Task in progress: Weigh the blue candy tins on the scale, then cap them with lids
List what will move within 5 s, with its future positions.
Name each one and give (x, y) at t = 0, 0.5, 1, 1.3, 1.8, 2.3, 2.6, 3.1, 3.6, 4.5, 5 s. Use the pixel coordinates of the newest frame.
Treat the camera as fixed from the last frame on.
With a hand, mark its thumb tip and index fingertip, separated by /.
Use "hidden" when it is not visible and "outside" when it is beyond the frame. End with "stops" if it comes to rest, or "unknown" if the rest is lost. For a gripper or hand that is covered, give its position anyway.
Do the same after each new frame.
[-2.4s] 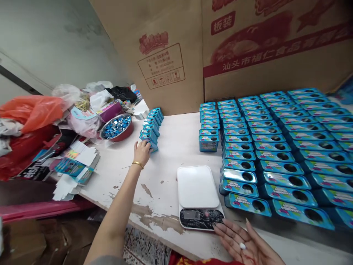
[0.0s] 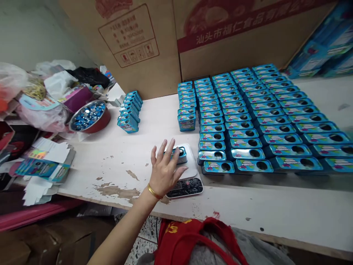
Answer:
blue candy tin: (178, 155) (178, 155) (178, 155) (178, 155) (178, 155) (178, 155) (178, 155) (178, 155) (180, 166) (178, 158) (177, 159)
handful of white candies: hidden hidden hidden hidden hidden (198, 149) (197, 157) (184, 163) (189, 180) (196, 190) (213, 207)

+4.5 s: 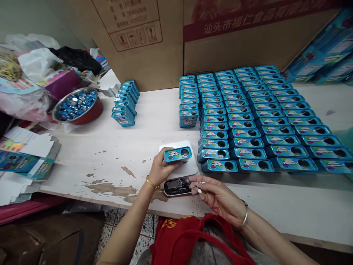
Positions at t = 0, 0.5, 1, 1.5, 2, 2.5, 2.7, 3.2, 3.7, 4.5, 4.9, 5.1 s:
blue candy tin: (178, 155) (176, 156) (176, 156) (176, 156) (186, 124) stops
blue candy tin: (123, 118) (123, 118) (123, 118) (123, 118) (123, 118) (118, 114) (119, 116) (127, 127) (149, 144) (160, 157) stops
white digital scale: (179, 170) (179, 170) (179, 170) (179, 170) (179, 170) (179, 170) (178, 171) (164, 164) (166, 170) stops
handful of white candies: (199, 189) (213, 205) (215, 225) (227, 220) (227, 223) (215, 208) (210, 204) (198, 195) (187, 186) (195, 206) (200, 195) (199, 196)
left hand: (182, 163)/(175, 152) (149, 172)/(148, 166) (155, 185)/(152, 179) (176, 170)/(171, 152) (187, 128)/(187, 120) (127, 120)/(124, 115) (123, 122)/(122, 114) (130, 128)/(129, 127) (152, 141)/(147, 130) (139, 143)/(150, 148) (139, 154)/(143, 149) (134, 158)/(138, 153)
right hand: (195, 184)/(192, 179) (209, 200)/(209, 195) (211, 221)/(209, 212) (220, 211)/(218, 210) (224, 209)/(215, 208) (210, 194)/(203, 185) (201, 186)/(198, 174) (182, 180)/(180, 166) (182, 178)/(180, 177) (193, 204)/(193, 201) (192, 197)/(191, 192) (174, 169)/(176, 169)

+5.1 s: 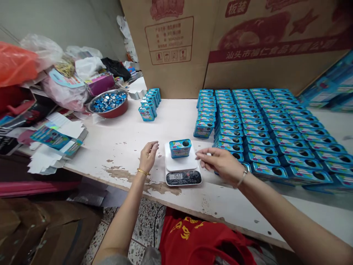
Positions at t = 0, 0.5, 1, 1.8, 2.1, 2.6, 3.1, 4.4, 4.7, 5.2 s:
blue candy tin: (180, 148) (180, 148) (180, 148) (180, 148) (180, 148) (202, 131) stops
blue candy tin: (146, 113) (146, 113) (146, 113) (146, 113) (146, 113) (146, 113) (146, 109) (182, 149) stops
handful of white candies: (215, 183) (213, 186) (211, 190) hidden hidden hidden hidden hidden hidden hidden
left hand: (157, 145)/(159, 143) (157, 151)/(159, 150) (152, 154)/(154, 155) (154, 154)/(154, 154) (178, 154)/(173, 136) (203, 137)/(205, 127) (149, 113)/(147, 109) (156, 164)/(154, 161) (157, 169)/(155, 165) (167, 163)/(160, 149)
right hand: (196, 153)/(196, 156) (180, 137)/(180, 137) (207, 183)/(202, 180) (183, 137)/(183, 139) (197, 170)/(198, 181) (203, 180)/(200, 185) (204, 176)/(201, 184) (213, 186)/(210, 188) (199, 158)/(200, 159) (189, 143)/(188, 148)

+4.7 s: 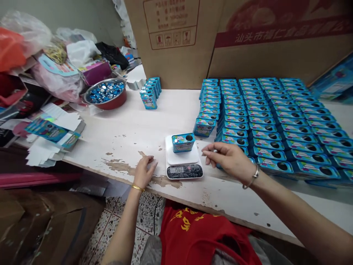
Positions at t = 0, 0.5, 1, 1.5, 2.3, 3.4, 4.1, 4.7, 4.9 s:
blue candy tin: (183, 143) (183, 143) (185, 144) (176, 147) (179, 140) (187, 141) stops
handful of white candies: hidden hidden (192, 157) (191, 160) (206, 161) (218, 182) (205, 158) (219, 187) (221, 191)
left hand: (156, 163)/(154, 159) (167, 156)/(159, 143) (181, 151)/(190, 147) (174, 156)/(182, 152) (181, 144)/(176, 135) (215, 183)/(216, 183) (193, 136)/(194, 136) (218, 191)/(219, 187) (218, 193)/(219, 191)
right hand: (201, 152)/(203, 154) (191, 136)/(190, 142) (197, 149)/(194, 148) (191, 149)/(189, 149) (206, 155)/(202, 153) (215, 175)/(212, 167) (209, 154)/(205, 148) (218, 182)/(212, 172) (218, 185)/(214, 177)

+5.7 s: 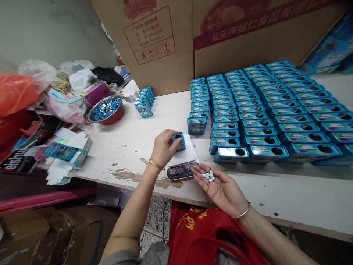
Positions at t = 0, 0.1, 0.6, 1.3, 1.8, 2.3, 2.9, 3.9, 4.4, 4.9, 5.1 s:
white digital scale: (181, 158) (181, 158) (181, 158) (181, 158) (181, 158) (181, 158) (181, 158) (181, 158) (181, 158) (175, 154) (167, 151)
handful of white candies: (208, 176) (209, 177) (219, 189) (209, 175) (212, 177) (214, 178) (217, 179) (217, 181) (214, 173) (216, 178) (217, 181)
left hand: (179, 138)/(180, 135) (183, 143)/(185, 139) (217, 188)/(218, 188) (198, 161)/(199, 156) (173, 131)/(173, 129) (171, 132)/(170, 132) (167, 135)/(167, 133) (198, 128)/(198, 119) (172, 112)/(166, 102) (150, 107)/(144, 108) (146, 113)/(142, 114)
right hand: (209, 171)/(201, 164) (209, 171)/(201, 165) (215, 180)/(213, 177) (210, 169)/(205, 165) (213, 171)/(207, 168) (216, 172)/(209, 169) (218, 172)/(212, 169) (215, 171)/(211, 170) (209, 165)/(207, 163) (192, 156)/(187, 157) (182, 154)/(179, 153)

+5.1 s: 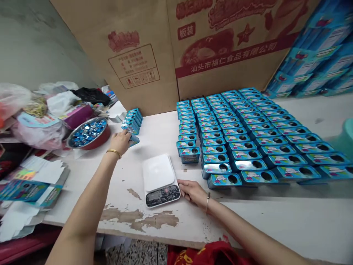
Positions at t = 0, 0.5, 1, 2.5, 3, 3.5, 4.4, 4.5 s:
blue candy tin: (130, 139) (154, 169) stops
handful of white candies: (219, 219) (222, 228) (257, 250) (256, 234) hidden hidden hidden hidden
left hand: (136, 139)/(131, 141) (155, 174)/(154, 168) outside unknown
right hand: (177, 186)/(173, 184) (215, 221)/(212, 215) (254, 242)/(247, 231) (249, 235)/(247, 227) (241, 225)/(242, 222) (216, 240)/(221, 237) (169, 203)/(171, 195) (165, 207)/(168, 199)

